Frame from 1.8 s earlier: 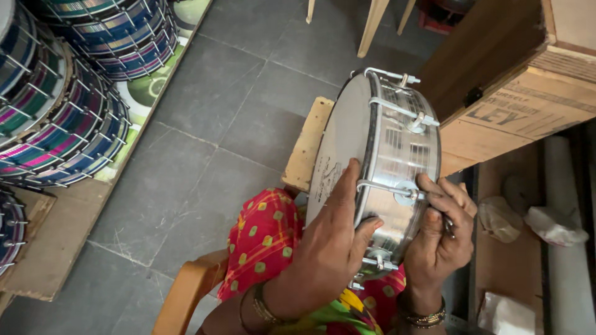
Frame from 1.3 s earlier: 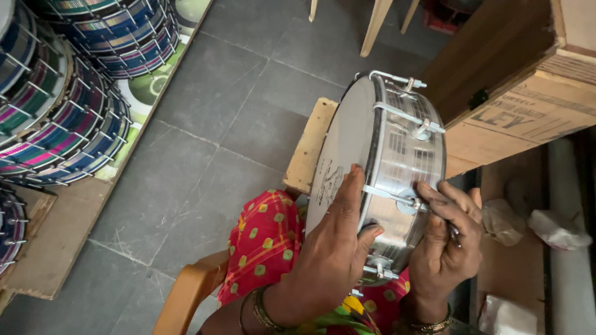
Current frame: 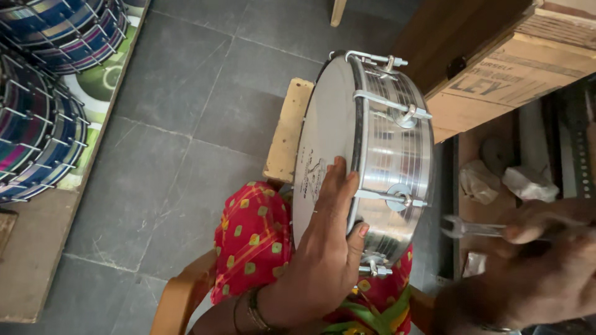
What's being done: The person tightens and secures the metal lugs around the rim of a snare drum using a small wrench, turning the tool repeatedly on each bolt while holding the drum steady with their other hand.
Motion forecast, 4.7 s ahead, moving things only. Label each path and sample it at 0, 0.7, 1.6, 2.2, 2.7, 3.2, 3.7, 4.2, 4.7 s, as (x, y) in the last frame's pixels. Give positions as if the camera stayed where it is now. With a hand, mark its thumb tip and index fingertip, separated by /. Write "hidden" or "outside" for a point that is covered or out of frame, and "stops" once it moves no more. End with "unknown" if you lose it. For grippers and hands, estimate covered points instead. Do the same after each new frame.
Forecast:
small steel wrench: (498, 230) (465, 232) (439, 155) (467, 189) (454, 239) (450, 160) (466, 220) (473, 239) (458, 176)
right hand: (580, 245)/(567, 232) (473, 219)/(463, 211) (456, 108)/(440, 97) (490, 162)/(486, 144) (496, 232)/(507, 215) (473, 117)/(468, 95) (496, 202)/(509, 178) (490, 232)/(486, 209) (479, 141)/(486, 118)

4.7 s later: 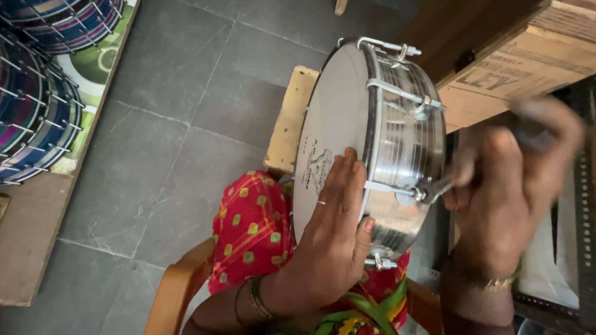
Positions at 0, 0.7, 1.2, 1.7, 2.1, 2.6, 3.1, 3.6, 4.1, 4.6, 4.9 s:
small steel wrench: (477, 167) (478, 186) (485, 224) (469, 147) (472, 231) (472, 145) (482, 218) (488, 199) (482, 191) (483, 227) (485, 197)
right hand: (501, 132)/(510, 108) (521, 171)/(529, 147) (538, 226)/(536, 214) (500, 107)/(496, 90) (520, 226)/(528, 214) (498, 104)/(500, 89) (521, 197)/(543, 180) (540, 179)/(552, 158) (519, 160)/(532, 141) (545, 263)/(589, 248) (524, 174)/(541, 147)

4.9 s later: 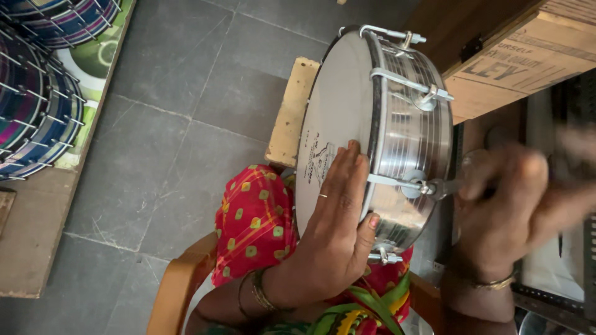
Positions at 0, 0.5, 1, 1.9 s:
small steel wrench: (489, 181) (490, 204) (479, 140) (477, 138)
right hand: (529, 158)/(547, 131) (508, 212)/(498, 199) (487, 98)/(492, 79) (486, 96)/(487, 84)

